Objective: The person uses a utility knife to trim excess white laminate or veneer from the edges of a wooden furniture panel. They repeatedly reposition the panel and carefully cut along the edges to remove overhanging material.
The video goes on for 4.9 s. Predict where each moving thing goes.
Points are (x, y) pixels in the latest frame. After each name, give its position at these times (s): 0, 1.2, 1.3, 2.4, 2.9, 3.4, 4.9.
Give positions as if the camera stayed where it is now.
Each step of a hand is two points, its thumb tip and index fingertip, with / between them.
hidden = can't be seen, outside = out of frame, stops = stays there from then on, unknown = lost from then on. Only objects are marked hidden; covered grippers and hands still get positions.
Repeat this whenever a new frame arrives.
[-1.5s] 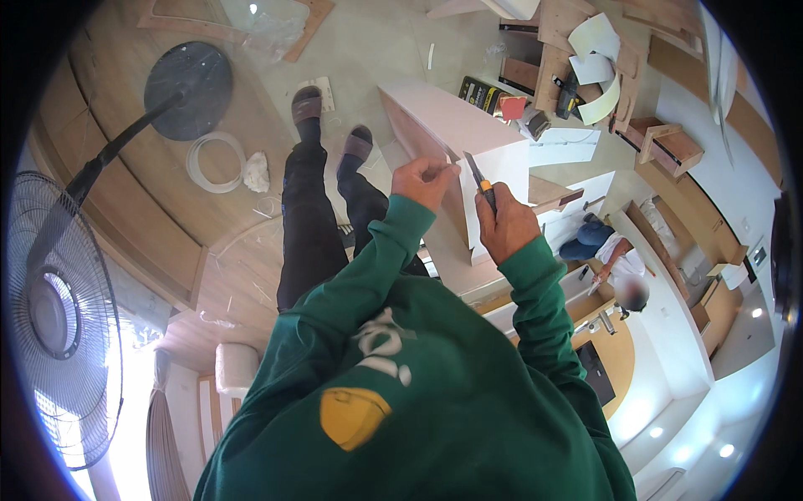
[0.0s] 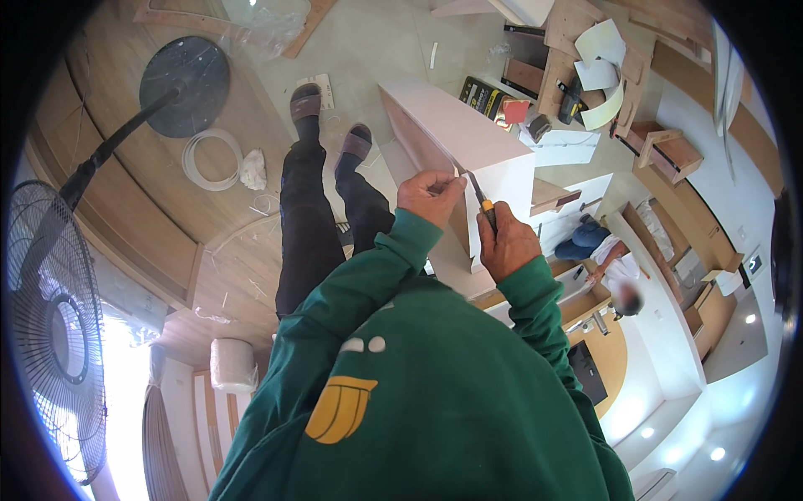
yellow and black utility knife: (486, 204) (473, 183) (475, 186) (492, 191) (488, 191) (482, 180) (490, 211)
left hand: (462, 181)/(455, 182) (445, 174)/(444, 174) (441, 173)/(438, 172) (465, 157)/(461, 163) (467, 153)/(463, 165) (462, 155)/(462, 167) (452, 176)/(457, 187)
right hand: (482, 218)/(496, 222) (474, 199)/(488, 200) (474, 198)/(487, 198) (485, 204)/(498, 209) (484, 206)/(499, 208) (479, 197)/(493, 196) (484, 223)/(498, 225)

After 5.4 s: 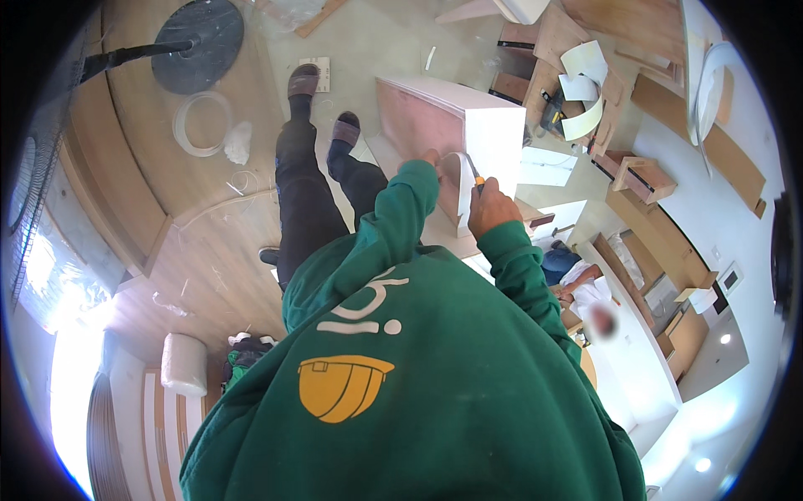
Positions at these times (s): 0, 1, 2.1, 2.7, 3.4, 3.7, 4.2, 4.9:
white laminate strip: (457, 154) (449, 157) (449, 149) (458, 158) (465, 162) (464, 167) (464, 167) (472, 166)
left hand: (433, 156)/(434, 163) (420, 158)/(423, 164) (446, 138)/(445, 144) (446, 151)/(449, 157) (449, 158)/(445, 163) stops

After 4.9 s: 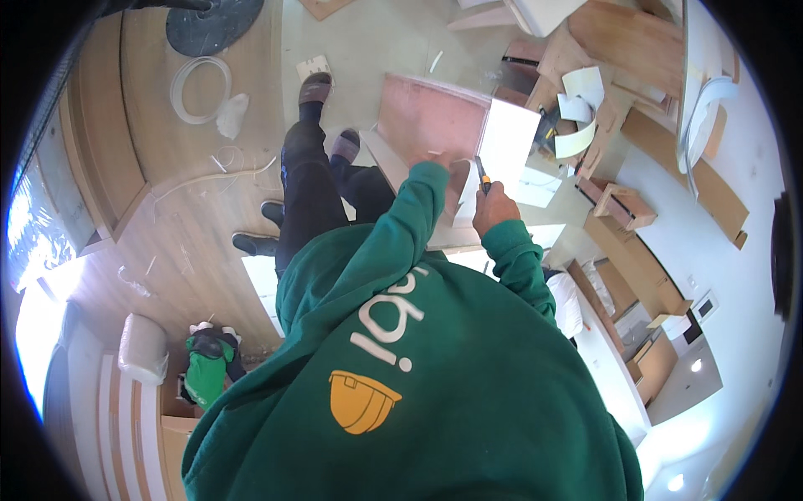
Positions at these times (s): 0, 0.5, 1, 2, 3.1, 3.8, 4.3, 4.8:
yellow and black utility knife: (484, 179) (478, 177) (474, 186) (474, 189) (476, 191) (477, 197) (471, 195) (471, 187)
white laminate strip: (469, 163) (463, 168) (420, 189) (396, 185) (456, 160) stops
left hand: (451, 153)/(444, 162) (443, 161)/(440, 167) (409, 172)/(405, 181) (400, 164)/(377, 175) (464, 179)/(452, 182) stops
right hand: (478, 189)/(490, 194) (471, 191)/(482, 195) (470, 199)/(481, 201) (466, 203)/(478, 207) (469, 205)/(475, 203) (472, 212)/(482, 214) (465, 209)/(477, 212) (464, 198)/(475, 200)

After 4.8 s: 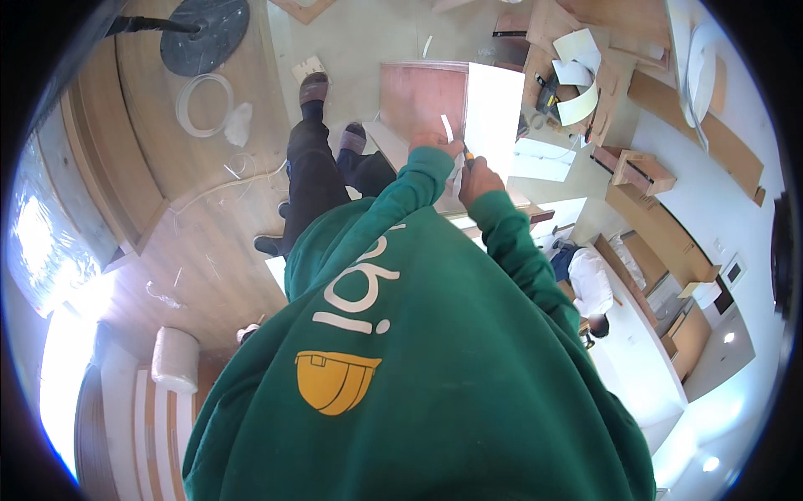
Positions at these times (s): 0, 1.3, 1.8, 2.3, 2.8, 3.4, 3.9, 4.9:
yellow and black utility knife: (469, 157) (469, 159) (474, 168) (469, 168) (473, 178) (473, 169) (470, 179) (470, 181)
white laminate strip: (448, 130) (447, 131) (446, 131) (441, 138) (442, 140) (439, 148) stops
left hand: (461, 146)/(449, 151) (458, 141)/(451, 149) (458, 142)/(447, 152) (454, 148)/(441, 151) (455, 148)/(447, 155) (457, 146)/(448, 155) (448, 149)/(441, 161) (451, 166)/(434, 163)
right hand: (463, 168)/(475, 169) (463, 177)/(476, 174) (468, 182)/(480, 184) (463, 181)/(475, 183) (468, 191)/(480, 193) (465, 184)/(477, 185) (464, 191)/(477, 194) (465, 195)/(478, 198)

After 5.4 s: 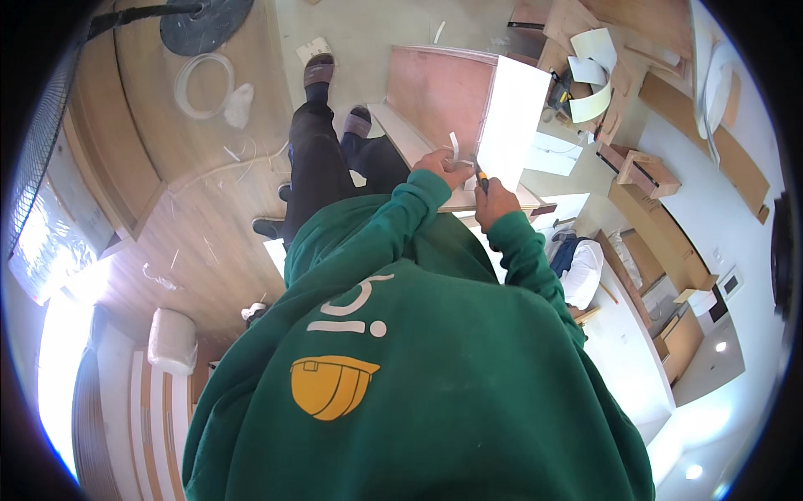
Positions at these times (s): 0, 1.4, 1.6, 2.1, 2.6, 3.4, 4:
right hand: (477, 189)/(487, 193) (473, 196)/(486, 199) (473, 194)/(485, 198) (476, 188)/(487, 192) (485, 192)/(494, 196) (477, 197)/(488, 197) (477, 204)/(488, 210)

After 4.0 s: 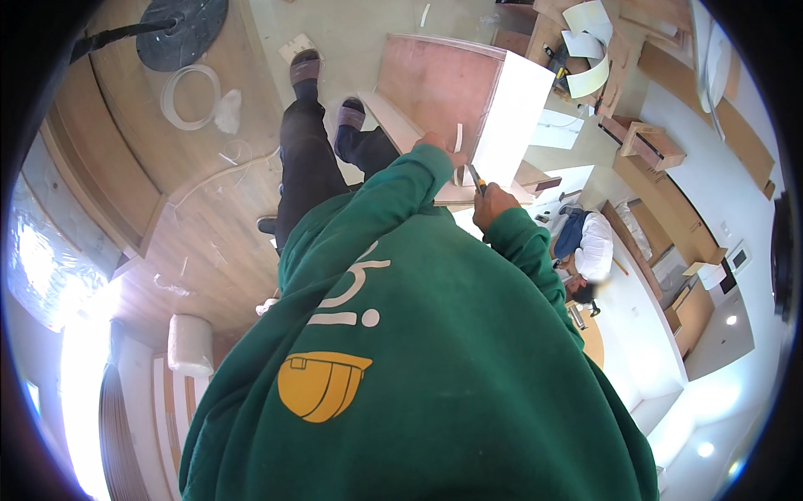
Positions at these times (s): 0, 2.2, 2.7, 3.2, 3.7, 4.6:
yellow and black utility knife: (479, 183) (485, 155) (475, 159) (467, 144) (469, 145) (476, 188)
white laminate strip: (459, 138) (383, 110) (363, 111) (437, 130) (445, 129) (451, 136)
left hand: (461, 161)/(445, 158) (392, 120)/(397, 111) (376, 118)/(377, 124) (447, 152)/(433, 146) (450, 148)/(442, 149) (455, 155)/(444, 159)
right hand: (475, 196)/(487, 200) (468, 184)/(493, 162) (467, 184)/(486, 163) (462, 181)/(480, 154) (459, 179)/(481, 150) (476, 210)/(482, 206)

